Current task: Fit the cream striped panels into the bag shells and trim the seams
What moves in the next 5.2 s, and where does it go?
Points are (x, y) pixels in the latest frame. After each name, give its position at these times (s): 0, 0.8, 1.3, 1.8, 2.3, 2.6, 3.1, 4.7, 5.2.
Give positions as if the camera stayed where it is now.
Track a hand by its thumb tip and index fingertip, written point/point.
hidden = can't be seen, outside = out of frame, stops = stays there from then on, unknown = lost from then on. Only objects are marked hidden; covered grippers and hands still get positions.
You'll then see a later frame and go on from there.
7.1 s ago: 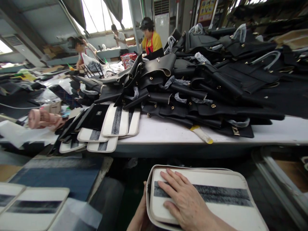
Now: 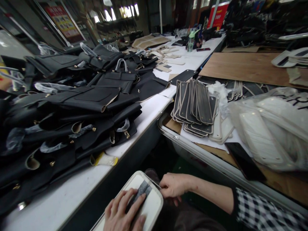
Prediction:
cream striped panel with black lining: hidden outside outside outside outside outside (112, 226) outside outside
black leather bag shell: (136, 210) outside outside outside outside outside (112, 227) outside (111, 229)
right hand: (161, 195)/(167, 199) (160, 195)/(168, 201) (157, 201)/(169, 208) (139, 186)/(150, 187) (138, 179)/(150, 184) (140, 186)/(149, 187) (144, 189)/(142, 188) (139, 192)/(149, 183) (140, 198)/(148, 184)

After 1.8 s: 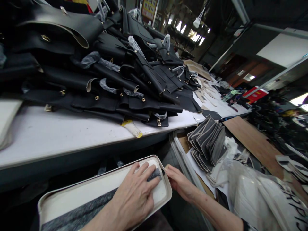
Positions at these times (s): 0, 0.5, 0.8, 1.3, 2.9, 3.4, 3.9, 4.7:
cream striped panel with black lining: (107, 200) (114, 188) (117, 189) (130, 184) (119, 194) (123, 191) (114, 195) (122, 195)
black leather bag shell: (108, 204) (114, 187) (117, 188) (130, 183) (119, 194) (120, 185) (112, 190) (119, 196)
left hand: (153, 192)/(160, 184) (157, 190)/(158, 180) (157, 191)/(161, 178) (153, 187)/(161, 170) (159, 193)/(164, 177) (128, 197)/(133, 187) unknown
right hand: (164, 169)/(167, 176) (160, 163)/(164, 174) (159, 169)/(165, 175) (167, 174)/(161, 172) (161, 173)/(165, 172) (158, 179)/(163, 173) (157, 179)/(162, 173) (148, 150)/(145, 143)

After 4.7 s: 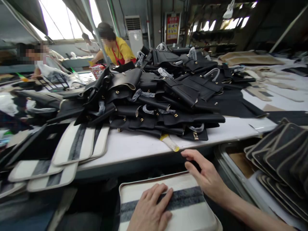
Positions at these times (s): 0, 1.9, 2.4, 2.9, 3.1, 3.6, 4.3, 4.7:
cream striped panel with black lining: (166, 205) hidden hidden (181, 192) (166, 195) (164, 209) (157, 211) (146, 219)
black leather bag shell: (164, 205) hidden hidden (167, 183) (164, 190) (163, 199) (152, 198) (139, 212)

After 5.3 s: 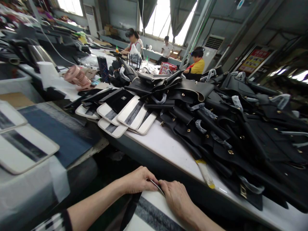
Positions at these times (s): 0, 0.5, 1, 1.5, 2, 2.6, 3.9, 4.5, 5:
cream striped panel with black lining: (154, 216) (151, 214) (170, 224) outside (183, 225) outside outside outside (180, 230)
black leather bag shell: (142, 207) (139, 205) (161, 212) (184, 205) (178, 197) (184, 207) outside outside outside
left hand: (156, 190)/(160, 189) (155, 184)/(157, 188) (159, 189)/(158, 185) (163, 190)/(158, 191) (164, 191)/(160, 193) (175, 197)/(171, 196) outside outside outside
right hand: (161, 184)/(159, 189) (155, 184)/(151, 186) (163, 190)/(157, 191) (208, 219)/(195, 208) (170, 188)/(160, 183) (194, 210)/(183, 198) outside outside outside

